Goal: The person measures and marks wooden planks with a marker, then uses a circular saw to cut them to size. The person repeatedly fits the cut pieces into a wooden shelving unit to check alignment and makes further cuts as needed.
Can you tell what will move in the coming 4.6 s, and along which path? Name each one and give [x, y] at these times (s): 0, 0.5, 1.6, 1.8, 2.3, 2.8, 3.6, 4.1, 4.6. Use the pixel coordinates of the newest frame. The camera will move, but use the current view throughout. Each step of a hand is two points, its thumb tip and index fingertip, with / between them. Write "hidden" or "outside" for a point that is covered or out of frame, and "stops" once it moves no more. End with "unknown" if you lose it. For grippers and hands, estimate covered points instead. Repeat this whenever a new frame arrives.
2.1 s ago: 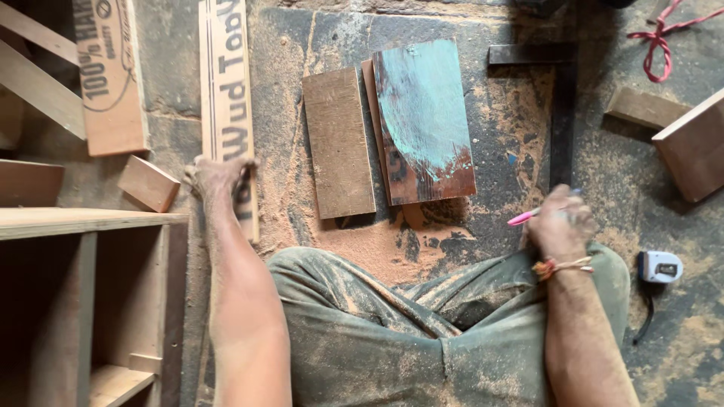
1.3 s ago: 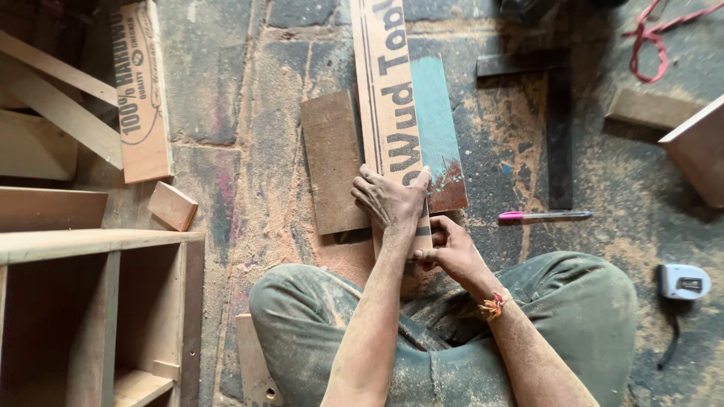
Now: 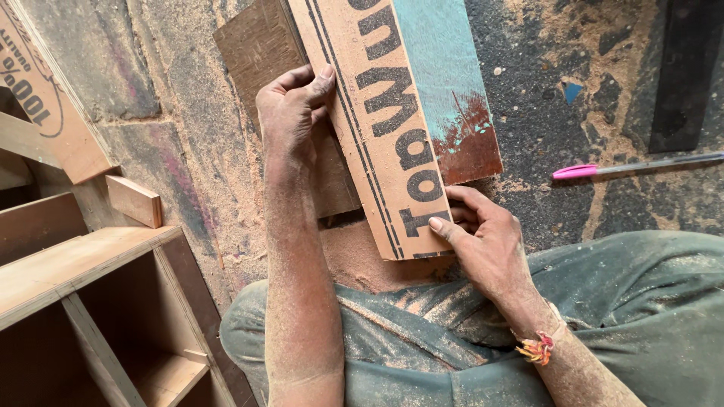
long plywood plank printed TopWud: [362, 77] [350, 49] [336, 2] [340, 6] [346, 9] [344, 6] [356, 31] [358, 51] [358, 49]

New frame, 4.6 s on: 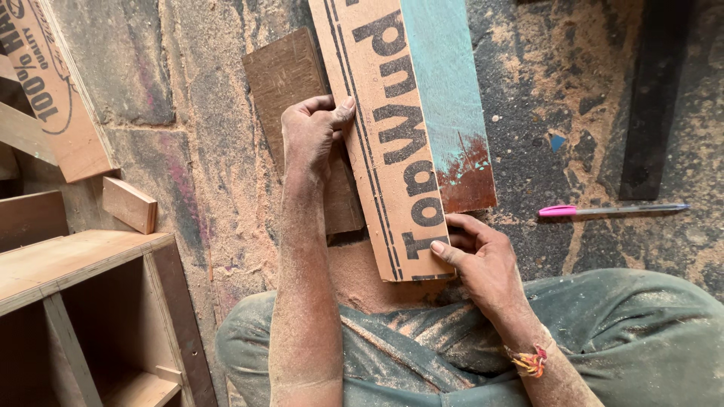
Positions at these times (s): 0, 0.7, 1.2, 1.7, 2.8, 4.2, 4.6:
long plywood plank printed TopWud: [373, 93] [373, 92] [371, 89] [366, 69] [373, 58] [367, 76] [375, 67]
left hand: [351, 101]/[347, 100] [352, 102]/[347, 101] [348, 105]/[345, 103] [348, 102]/[343, 100] [431, 139]/[386, 21] [402, 126]/[378, 18] [419, 130]/[386, 15]
right hand: [437, 247]/[437, 219] [439, 248]/[439, 220] [436, 247]/[436, 218] [434, 244]/[436, 216] [453, 201]/[457, 189] outside unknown

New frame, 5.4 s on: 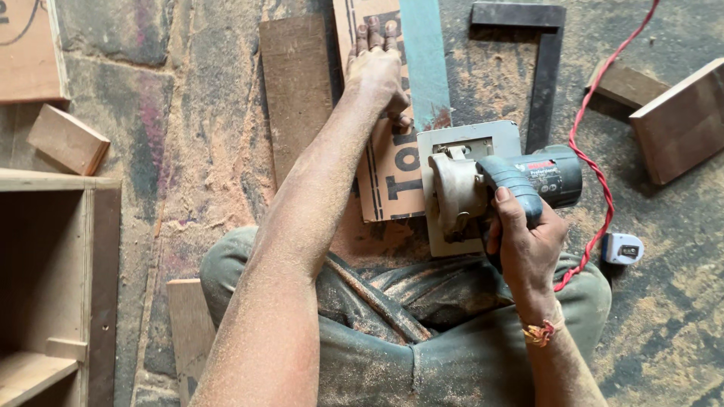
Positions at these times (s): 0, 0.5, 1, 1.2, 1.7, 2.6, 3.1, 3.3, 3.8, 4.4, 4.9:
long plywood plank printed TopWud: [371, 57] [378, 54] [379, 50] [380, 50] [375, 64] [381, 57] [384, 55] [383, 55] [374, 57] [401, 88] [401, 88]
circular saw with red cord: [496, 187] [494, 189] [495, 178] [494, 180] [580, 50] outside outside outside outside outside hidden
blue and silver tape measure: [622, 249] [622, 249] [622, 249] [622, 249] [622, 249] [622, 249] [622, 249] [622, 249] [622, 249] [618, 227] [457, 262]
left hand: [390, 103]/[384, 22] [388, 102]/[381, 24] [391, 111]/[380, 25] [400, 113]/[382, 23] [397, 107]/[382, 27] [389, 111]/[379, 26] [383, 110]/[373, 23] [378, 112]/[372, 26] [378, 112]/[380, 32] [442, 134]/[428, 109] [444, 246]/[436, 245]
right hand: [505, 190]/[497, 208] [501, 197]/[494, 216] [498, 181]/[492, 201] [500, 185]/[495, 205] [678, 9]/[636, 44] outside outside outside outside [577, 233]/[612, 218] [450, 250]/[449, 233]

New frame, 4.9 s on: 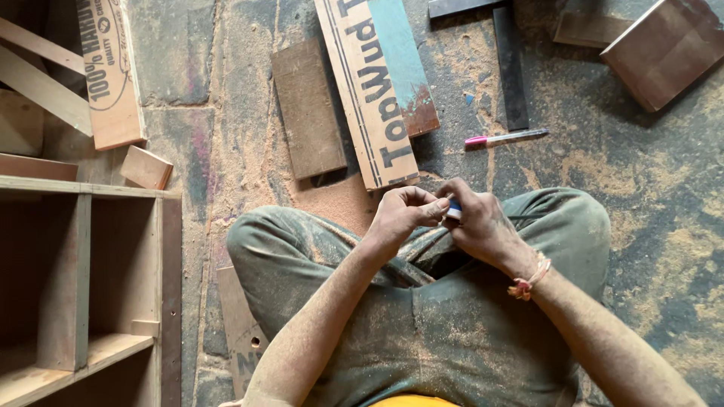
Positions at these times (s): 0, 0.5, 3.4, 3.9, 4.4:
long plywood plank printed TopWud: [358, 57] [358, 57] [386, 163] [387, 161] [382, 141]
blue and silver tape measure: [451, 210] [544, 158] hidden hidden hidden
left hand: [442, 202]/[438, 206] [419, 192]/[409, 198] [354, 154]/[347, 151] [356, 147]/[352, 147] [358, 145]/[335, 134]
right hand: [451, 209]/[447, 192] [524, 172]/[532, 159] unknown

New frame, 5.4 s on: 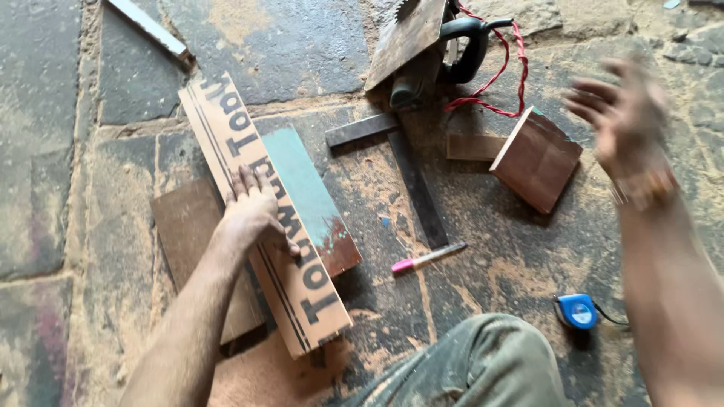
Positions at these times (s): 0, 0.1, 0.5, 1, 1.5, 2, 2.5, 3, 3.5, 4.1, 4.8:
long plywood plank printed TopWud: [258, 203] [261, 208] [265, 207] [270, 203] [272, 191] [267, 191] stops
circular saw with red cord: [424, 47] [424, 47] [428, 54] [378, 75] [399, 263] [389, 279] [390, 277] [388, 272] [376, 253] [356, 218] [336, 184]
left hand: [295, 252]/[255, 172] [297, 248]/[259, 173] [295, 242]/[257, 176] [294, 219]/[263, 168] [305, 224]/[269, 166] [299, 230]/[263, 166] [297, 241]/[259, 170] [299, 242]/[260, 169] [299, 238]/[260, 170] [296, 234]/[264, 170] [297, 231]/[262, 167]
right hand: [631, 61]/[604, 70] [570, 33]/[543, 53] [528, 22]/[496, 44] [443, 13]/[405, 44] [449, 216]/[423, 243] [412, 283]/[410, 299] [395, 288]/[404, 306] [388, 281]/[400, 297] [376, 257]/[387, 271] [354, 213]/[367, 229] [328, 165]/[341, 184]

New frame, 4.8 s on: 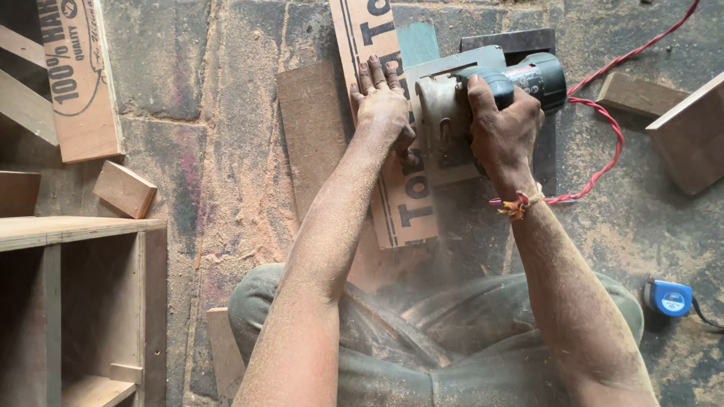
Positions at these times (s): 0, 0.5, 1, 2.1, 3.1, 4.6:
long plywood plank printed TopWud: [377, 88] [379, 87] [379, 88] [387, 105] [383, 107] [303, 58]
circular saw with red cord: [481, 102] [475, 72] [466, 41] outside outside outside
turquoise and red-brown board: [417, 43] [417, 43] [417, 43] [417, 43] [417, 43] [393, 207]
left hand: [398, 139]/[382, 63] [409, 138]/[386, 61] [412, 136]/[389, 60] [402, 122]/[390, 72] [419, 135]/[354, 93] [354, 162]/[350, 151]
right hand: [476, 79]/[476, 104] [469, 40]/[470, 69] [465, 1]/[466, 33] outside [408, 221]/[425, 205] [420, 200]/[417, 176]

